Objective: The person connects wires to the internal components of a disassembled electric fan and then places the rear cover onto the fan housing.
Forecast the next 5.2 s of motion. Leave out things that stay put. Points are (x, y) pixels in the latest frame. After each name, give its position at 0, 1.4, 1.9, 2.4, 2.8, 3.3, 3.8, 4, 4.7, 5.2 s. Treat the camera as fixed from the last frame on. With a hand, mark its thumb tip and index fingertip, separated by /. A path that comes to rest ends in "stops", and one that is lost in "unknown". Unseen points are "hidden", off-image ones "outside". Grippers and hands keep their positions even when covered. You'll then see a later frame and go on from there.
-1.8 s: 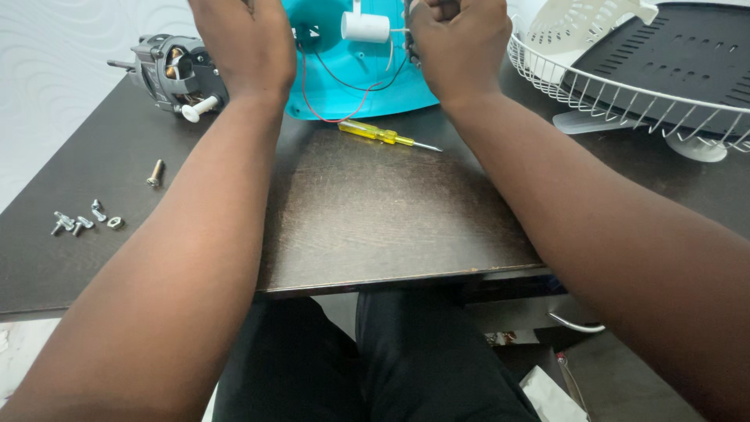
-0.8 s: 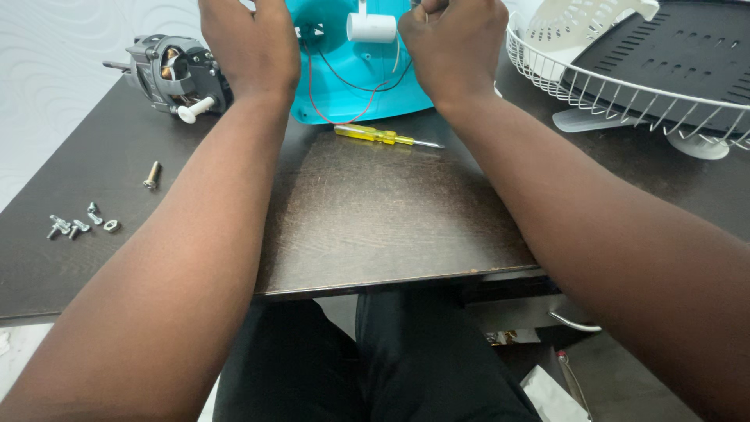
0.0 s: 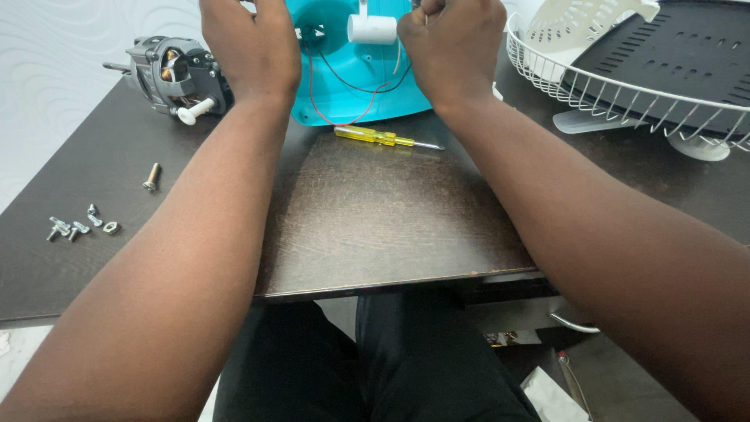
turquoise plastic fan base: (361, 60) (360, 59) (366, 55) (376, 54) stops
right hand: (416, 15)/(427, 17) (413, 9)/(416, 17) (399, 8)/(407, 2) (393, 11)/(394, 1) (393, 12)/(389, 9) (405, 0)/(403, 12) (399, 5)/(403, 7) (398, 6)/(403, 7) (391, 17)/(388, 5) (402, 7)/outside

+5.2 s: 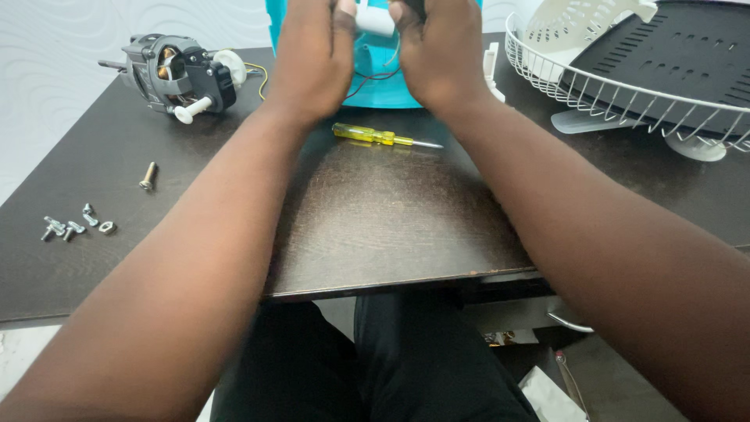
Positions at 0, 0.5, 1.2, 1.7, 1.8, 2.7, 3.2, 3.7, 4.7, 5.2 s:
left hand: (347, 5)/outside (377, 23)/outside (348, 2)/(340, 3) outside outside outside outside outside outside unknown
right hand: (395, 5)/outside (393, 5)/(395, 2) (391, 14)/(396, 10) outside/(409, 10) (408, 1)/(413, 7) (421, 7)/(422, 22) (424, 7)/(427, 17) (421, 9)/(428, 15) (415, 6)/outside (406, 19)/(421, 25)

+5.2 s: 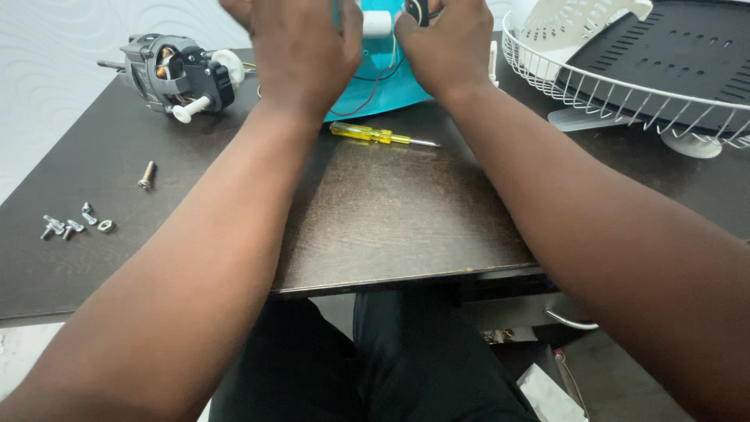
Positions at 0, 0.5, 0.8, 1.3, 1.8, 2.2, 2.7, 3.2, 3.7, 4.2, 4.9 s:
turquoise plastic fan base: (364, 53) (351, 49) stops
right hand: (407, 18)/(421, 24) (398, 11)/(412, 7) (399, 11)/(412, 9) (400, 7)/(408, 7) (397, 12)/(405, 10) (388, 20)/(402, 14) (391, 19)/(388, 7) (403, 13)/(397, 1) (393, 10)/(406, 3) (399, 5)/(410, 3) (406, 6)/(419, 5)

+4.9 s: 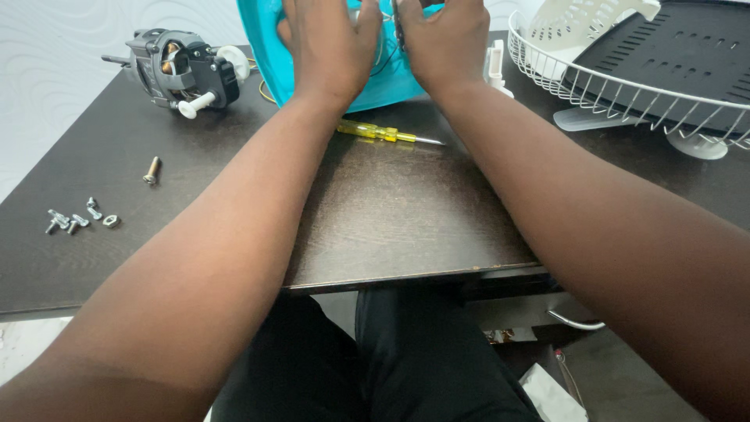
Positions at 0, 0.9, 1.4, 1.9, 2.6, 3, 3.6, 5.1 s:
short white capacitor wire: (382, 47) (381, 41) (384, 27) (381, 35) (378, 37) (385, 36) (376, 39) hidden
left hand: (372, 9)/outside (351, 6)/outside (360, 29)/outside (356, 33)/outside (364, 24)/(352, 1) (381, 37)/(359, 48) (363, 31)/(363, 48) (363, 42)/(346, 42)
right hand: (409, 1)/(421, 0) (376, 62)/(395, 66) (397, 34)/(408, 40) (384, 71)/(393, 44) (378, 47)/(382, 34) (381, 38)/(382, 31) (377, 43)/(376, 33) (385, 39)/(375, 37)

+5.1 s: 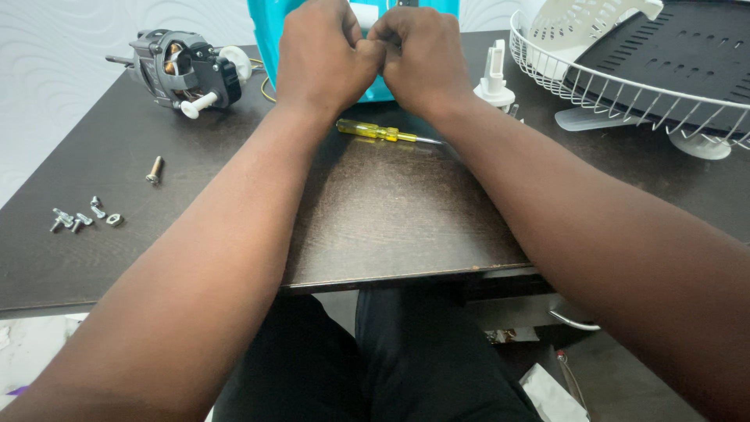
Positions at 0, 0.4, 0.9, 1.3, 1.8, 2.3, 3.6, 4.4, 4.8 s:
left hand: (363, 42)/(345, 42) (333, 17)/(323, 28) (345, 29)/(334, 12) (375, 43)/(365, 33) (356, 32)/(342, 32) (376, 48)/(371, 32) (369, 32)/(363, 26) (367, 33)/(369, 30) (369, 33)/(372, 34)
right hand: (385, 39)/(374, 37) (381, 39)/(384, 41) (381, 39)/(384, 40) (380, 38)/(382, 38) (389, 40)/(390, 41) (388, 37)/(390, 32) stops

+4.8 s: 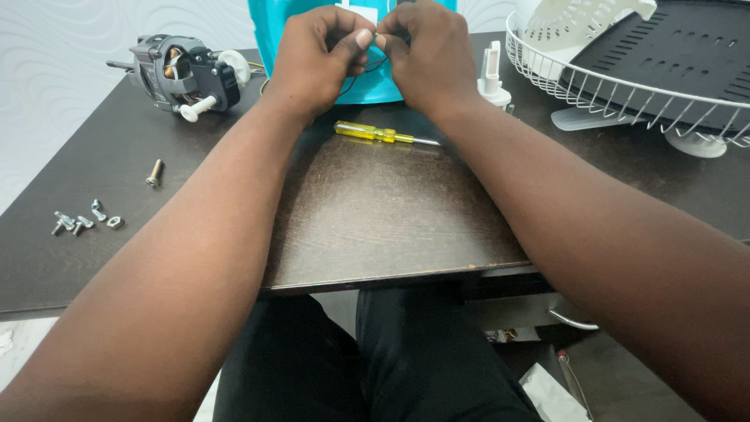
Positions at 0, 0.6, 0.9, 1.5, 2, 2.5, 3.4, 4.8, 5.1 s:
short white capacitor wire: (375, 34) (377, 34) (374, 36) (382, 26) (400, 17) (394, 19) (385, 32) stops
left hand: (367, 33)/(370, 35) (370, 32)/(370, 37) (370, 34)/(368, 41) (362, 27)/outside (374, 45)/outside (383, 24)/outside (373, 15)/outside (378, 30)/outside (378, 31)/outside
right hand: (380, 37)/(385, 32) (380, 37)/(385, 32) (377, 39)/(384, 34) (383, 30)/(389, 35) (398, 21)/(410, 16) (401, 12)/(405, 10) (399, 22)/(403, 29) stops

